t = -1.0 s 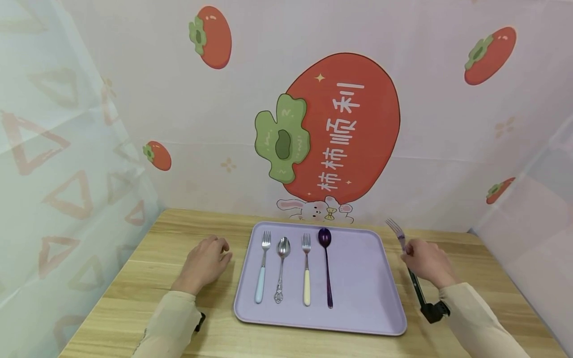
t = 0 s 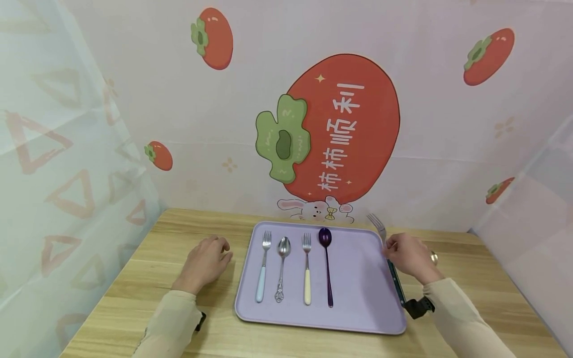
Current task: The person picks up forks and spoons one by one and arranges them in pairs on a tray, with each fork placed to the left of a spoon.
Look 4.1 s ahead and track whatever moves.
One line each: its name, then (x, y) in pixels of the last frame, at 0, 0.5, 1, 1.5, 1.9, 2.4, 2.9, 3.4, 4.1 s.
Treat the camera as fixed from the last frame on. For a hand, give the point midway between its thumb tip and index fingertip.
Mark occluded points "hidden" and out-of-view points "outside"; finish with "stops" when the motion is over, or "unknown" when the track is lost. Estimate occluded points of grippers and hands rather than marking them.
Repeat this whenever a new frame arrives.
fork with teal handle: (389, 259) (381, 258) (370, 259) (359, 261) (355, 261) (353, 263) stops
right hand: (382, 254) (373, 254) (363, 255) (352, 257) (348, 257) (347, 260) stops

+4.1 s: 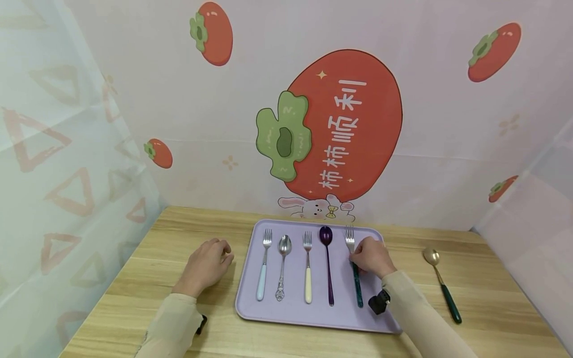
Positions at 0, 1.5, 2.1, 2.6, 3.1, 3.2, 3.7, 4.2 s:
right hand: (349, 261) (352, 260) (361, 262) (380, 263) (395, 263) (397, 263) (409, 264) (427, 268)

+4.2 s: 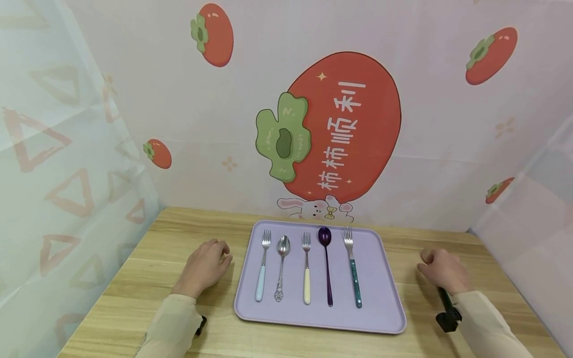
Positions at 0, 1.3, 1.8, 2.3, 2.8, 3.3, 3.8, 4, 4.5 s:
gold spoon with dark green handle: (441, 282) (440, 283) (440, 282) (441, 282) (439, 278) (436, 273) (426, 268) (422, 266) (409, 261)
right hand: (425, 268) (437, 278) (437, 278) (436, 278) (439, 276) (436, 269) (424, 262) (419, 261) (406, 255)

